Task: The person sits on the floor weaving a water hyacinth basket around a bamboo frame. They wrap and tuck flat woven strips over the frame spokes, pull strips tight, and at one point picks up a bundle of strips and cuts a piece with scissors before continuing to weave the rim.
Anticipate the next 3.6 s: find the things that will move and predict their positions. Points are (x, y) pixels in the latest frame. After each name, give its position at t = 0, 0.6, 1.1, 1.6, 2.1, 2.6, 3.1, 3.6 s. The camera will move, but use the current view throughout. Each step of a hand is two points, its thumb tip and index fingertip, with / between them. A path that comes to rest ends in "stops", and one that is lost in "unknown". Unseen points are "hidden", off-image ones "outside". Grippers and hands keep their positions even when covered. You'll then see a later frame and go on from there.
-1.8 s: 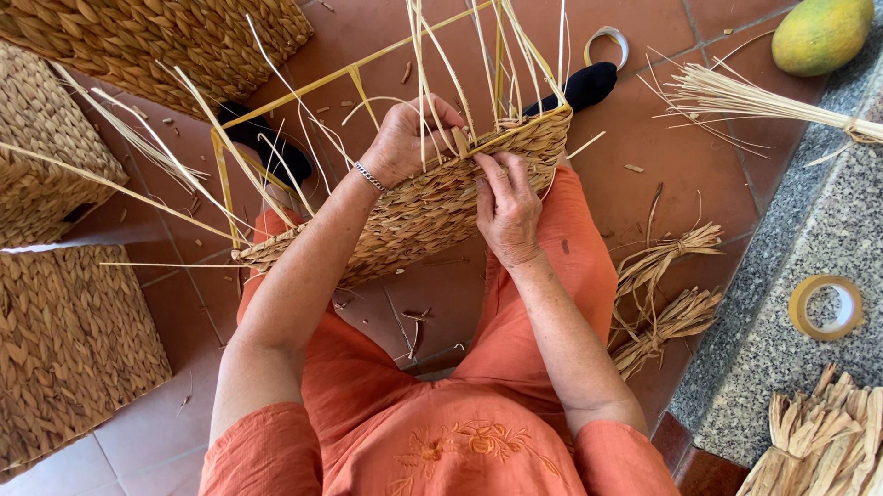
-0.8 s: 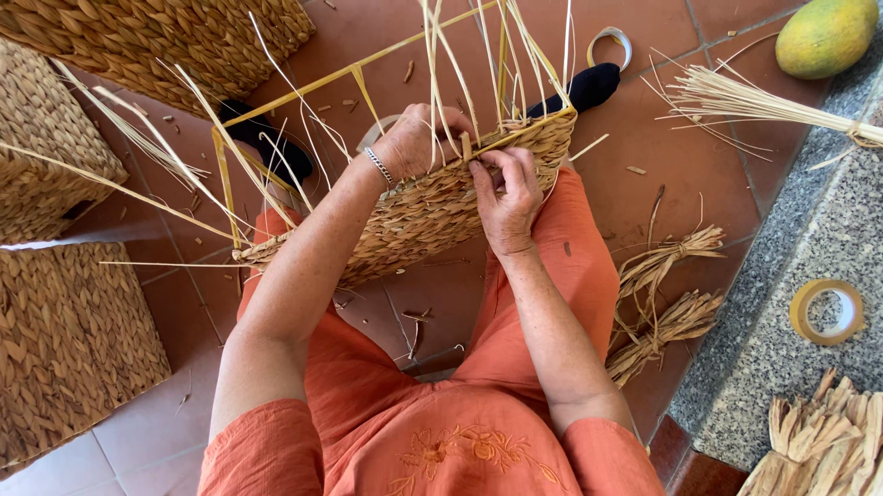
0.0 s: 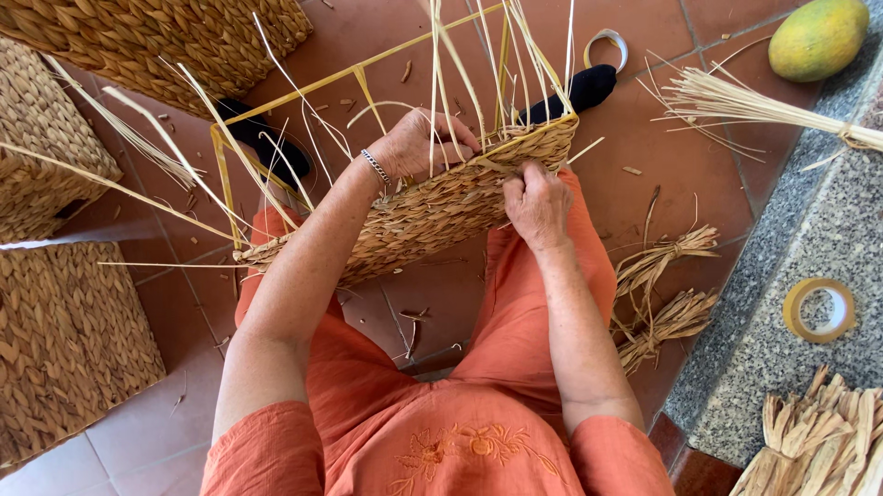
left hand: (470, 155)/(475, 151) (470, 157)/(480, 141) (475, 137)/(475, 110) (467, 128)/(479, 112) (477, 138)/(489, 127) (481, 141)/(484, 140) (481, 146)/(491, 144) (481, 151)/(487, 139)
right hand: (516, 178)/(517, 182) (474, 130)/(472, 141) (512, 146)/(510, 145) (503, 182)/(500, 145) (506, 185)/(501, 148) (499, 173)/(503, 149) (490, 160)/(503, 149) (502, 168)/(507, 167)

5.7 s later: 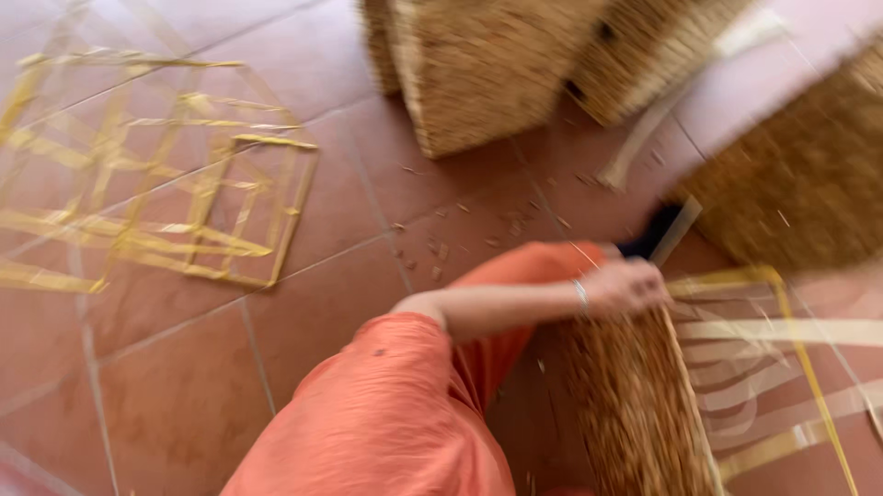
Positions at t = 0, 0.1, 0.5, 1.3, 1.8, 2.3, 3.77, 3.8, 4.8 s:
partly woven basket with yellow frame: (669, 393) (679, 442) (611, 423) (573, 313) (610, 389) stops
left hand: (679, 301)/(665, 292) (672, 306)/(659, 298) (632, 265)/(615, 259) (573, 211)/(572, 192) (602, 362)/(624, 368) outside outside outside outside

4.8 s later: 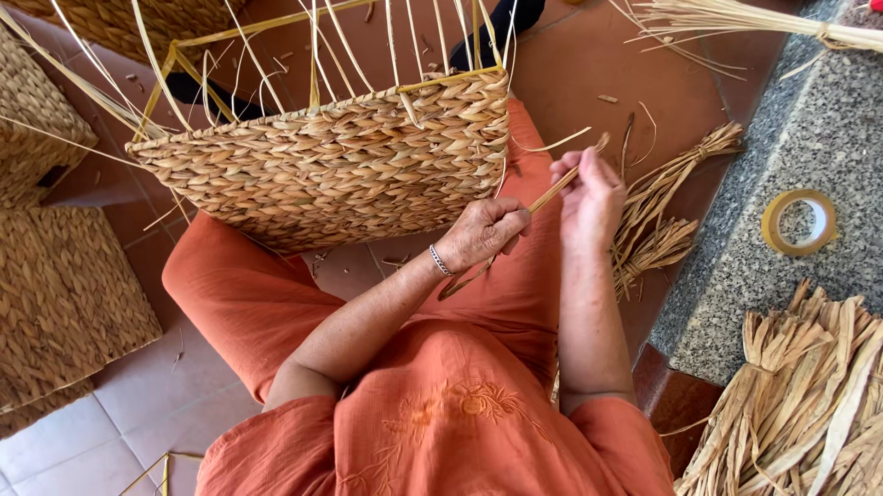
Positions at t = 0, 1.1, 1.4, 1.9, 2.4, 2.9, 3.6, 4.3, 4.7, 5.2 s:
single flat hyacinth strip: (524, 214) (545, 245) (510, 246) (516, 242) (503, 231) (546, 243) (555, 276) (511, 256) (526, 245) (532, 210)
dark metal scissors: (555, 205) (555, 205) (555, 205) (555, 205) (560, 251) (622, 296) (586, 329) (550, 298) hidden hidden
left hand: (524, 214)/(523, 234) (448, 281)/(455, 295) (450, 282)/(467, 267) (473, 266)/(488, 260) (479, 211)/(498, 212) (534, 258)/(543, 253) (552, 282)/(556, 285) (485, 240)/(486, 234) (493, 232)/(498, 228) (393, 109)/(397, 97)
right hand: (593, 151)/(577, 156) (735, 167)/(716, 170) (706, 197)/(659, 199) (552, 220)/(563, 212) (555, 258)/(565, 245) (628, 321)/(593, 274) (578, 347)/(555, 315) (536, 304)/(560, 292) (578, 260)/(583, 251) (461, 180)/(464, 170)

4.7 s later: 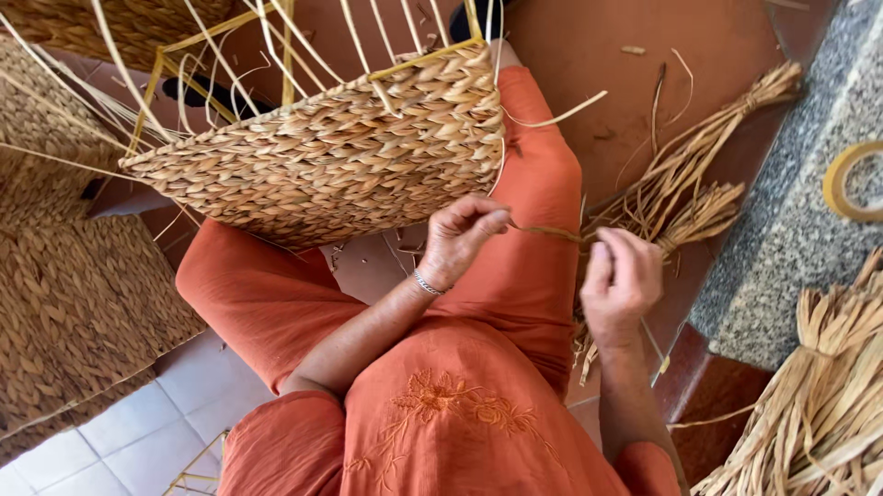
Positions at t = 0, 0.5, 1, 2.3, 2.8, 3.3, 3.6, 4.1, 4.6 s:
partly woven basket with yellow frame: (317, 131) (317, 131) (330, 124) (332, 126) (329, 124) (330, 125) (328, 123) stops
single flat hyacinth strip: (538, 230) (537, 194) (522, 168) (505, 148) (509, 147) (505, 152) (449, 146) (538, 117) (469, 160)
left hand: (501, 218)/(506, 212) (369, 93)/(369, 79) (366, 51)/(370, 62) (372, 69)/(387, 74) (375, 76)/(381, 74) (365, 42)/(372, 46) (388, 70)/(387, 60) (394, 68)/(397, 61) (393, 59)/(376, 12)
right hand: (599, 244)/(603, 234) (456, 165)/(457, 153) (409, 103)/(416, 100) (397, 95)/(379, 73) (388, 88)/(385, 78) (418, 114)/(419, 98) (462, 151)/(444, 140) (589, 134)/(558, 121) (448, 90)/(455, 139)

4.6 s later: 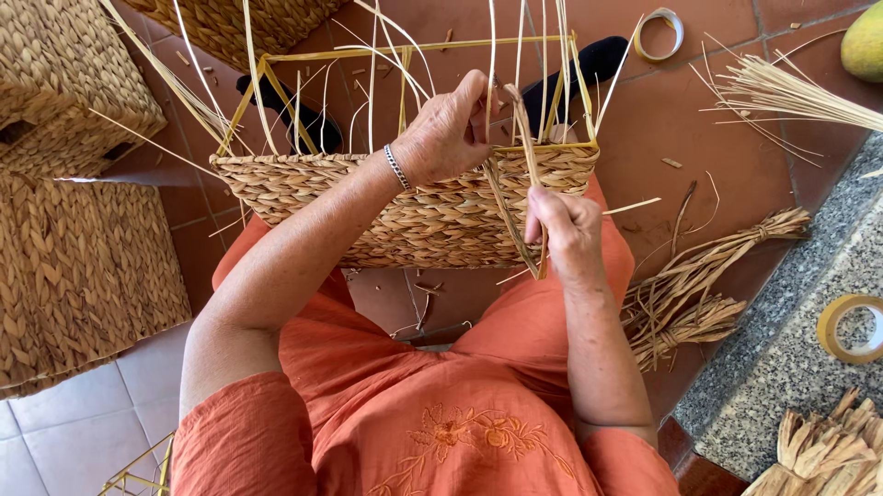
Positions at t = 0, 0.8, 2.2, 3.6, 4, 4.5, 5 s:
single flat hyacinth strip: (539, 255) (505, 242) (542, 149) (493, 230) (483, 244) (507, 190) (515, 216)
left hand: (487, 144)/(488, 105) (485, 145)/(493, 135) (499, 146)/(498, 137) (492, 147)/(497, 113) (474, 145)/(495, 132) (483, 158)/(498, 138) (493, 159)/(493, 151)
right hand: (541, 192)/(532, 234) (498, 165)/(503, 153) (490, 176)/(496, 153) (492, 294)/(497, 284) (466, 328)/(481, 322) (500, 195)/(513, 204) (513, 226)/(523, 229)

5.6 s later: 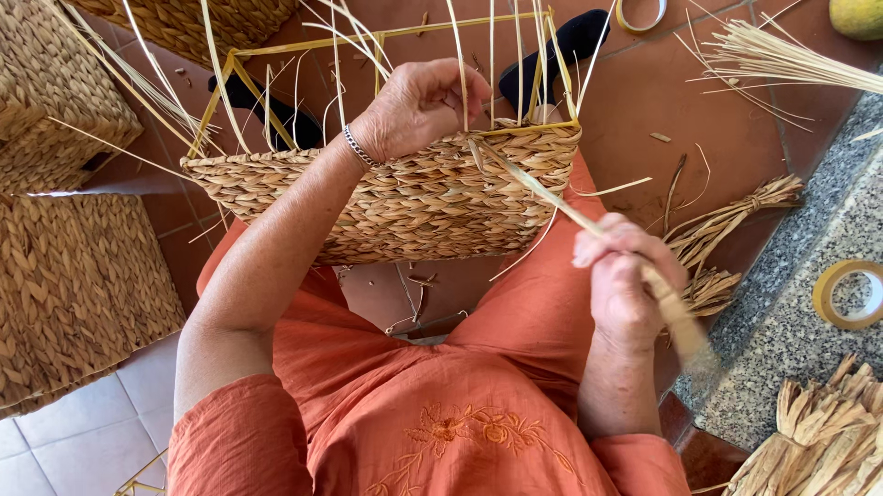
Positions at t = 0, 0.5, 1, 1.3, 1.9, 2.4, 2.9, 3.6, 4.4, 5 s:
single flat hyacinth strip: (586, 225) (530, 203) (456, 106) (455, 117) (453, 108) (445, 104) (449, 100) (450, 108) (468, 122) (479, 206)
left hand: (459, 110)/(483, 98) (490, 119)/(498, 44) (483, 99)/(480, 89) (479, 122)/(477, 106) (479, 128)/(482, 118) (477, 129)/(489, 115) (479, 123)/(488, 117) (471, 134)/(474, 120) (483, 120)/(477, 125) (480, 118)/(489, 99)
right hand: (625, 252)/(607, 241) (538, 188)/(533, 230) (503, 146)/(505, 135) (500, 167)/(489, 137) (498, 158)/(495, 141) (486, 149)/(492, 143) (488, 151)/(494, 149) (485, 149)/(491, 146) (487, 145)/(497, 140) (483, 265)/(489, 255)

